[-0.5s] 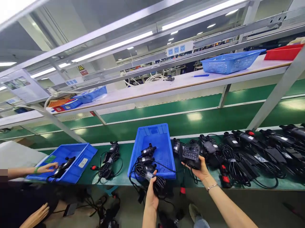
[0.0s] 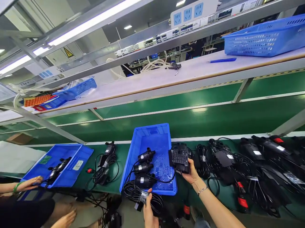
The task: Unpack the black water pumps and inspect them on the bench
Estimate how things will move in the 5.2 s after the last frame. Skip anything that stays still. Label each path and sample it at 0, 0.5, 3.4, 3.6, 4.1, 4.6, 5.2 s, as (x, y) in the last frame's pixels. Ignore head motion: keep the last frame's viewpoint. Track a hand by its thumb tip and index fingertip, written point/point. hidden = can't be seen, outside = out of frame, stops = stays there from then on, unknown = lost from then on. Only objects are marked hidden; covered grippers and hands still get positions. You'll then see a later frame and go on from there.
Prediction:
black water pump: (181, 158) (168, 147) (167, 156) stops
coiled black cable with adapter: (143, 198) (133, 192) (179, 216) (187, 210) (184, 163) (181, 152) (182, 155)
left hand: (151, 193)/(150, 189) (139, 187)/(139, 184) outside/(193, 224) outside/(197, 211) (172, 193)/(177, 202) (178, 148)/(174, 146) (127, 160)/(128, 157)
right hand: (185, 158)/(181, 158) (169, 145)/(165, 147) (176, 182)/(185, 192) (184, 217)/(182, 221) (175, 160)/(176, 160) (177, 153)/(179, 153) (179, 154)/(181, 153)

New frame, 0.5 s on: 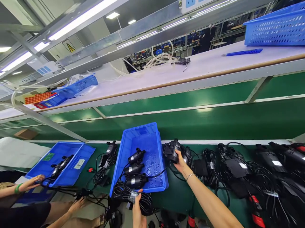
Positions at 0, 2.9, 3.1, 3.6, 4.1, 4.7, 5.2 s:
black water pump: (172, 151) (170, 160) stops
coiled black cable with adapter: (133, 198) outside outside (188, 174) (185, 157) stops
left hand: (140, 193)/(140, 189) outside outside (176, 209)/(181, 217) (182, 152)/(178, 149) (128, 163)/(129, 160) (104, 221)/(108, 214)
right hand: (173, 148)/(169, 150) (181, 194)/(190, 206) outside (180, 170)/(181, 168) (181, 158)/(183, 157) (183, 158)/(186, 157) (134, 162)/(134, 159)

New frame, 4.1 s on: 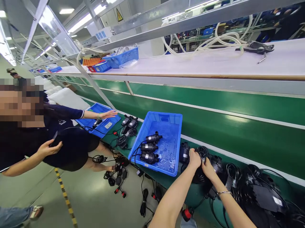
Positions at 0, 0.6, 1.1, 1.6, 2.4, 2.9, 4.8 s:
black water pump: (153, 138) (153, 138) (151, 138) (152, 131) (105, 189) (117, 214) (111, 133)
left hand: (201, 152)/(197, 148) (146, 140)/(147, 137) (121, 172)/(124, 168) unknown
right hand: (198, 157)/(199, 157) (197, 157)/(201, 158) (150, 141)/(150, 138) (152, 135)/(150, 129) (103, 194)/(97, 202) (125, 224)/(132, 190) (101, 133)/(107, 132)

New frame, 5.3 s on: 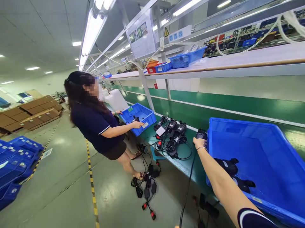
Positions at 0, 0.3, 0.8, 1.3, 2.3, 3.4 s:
coiled black cable with adapter: hidden hidden (189, 206) (215, 184) (193, 150) (189, 135)
right hand: (195, 138)/(201, 139) (191, 137)/(197, 136) (188, 224)/(187, 207) (225, 192)/(238, 219) (199, 159)/(201, 161) (256, 179)/(251, 179)

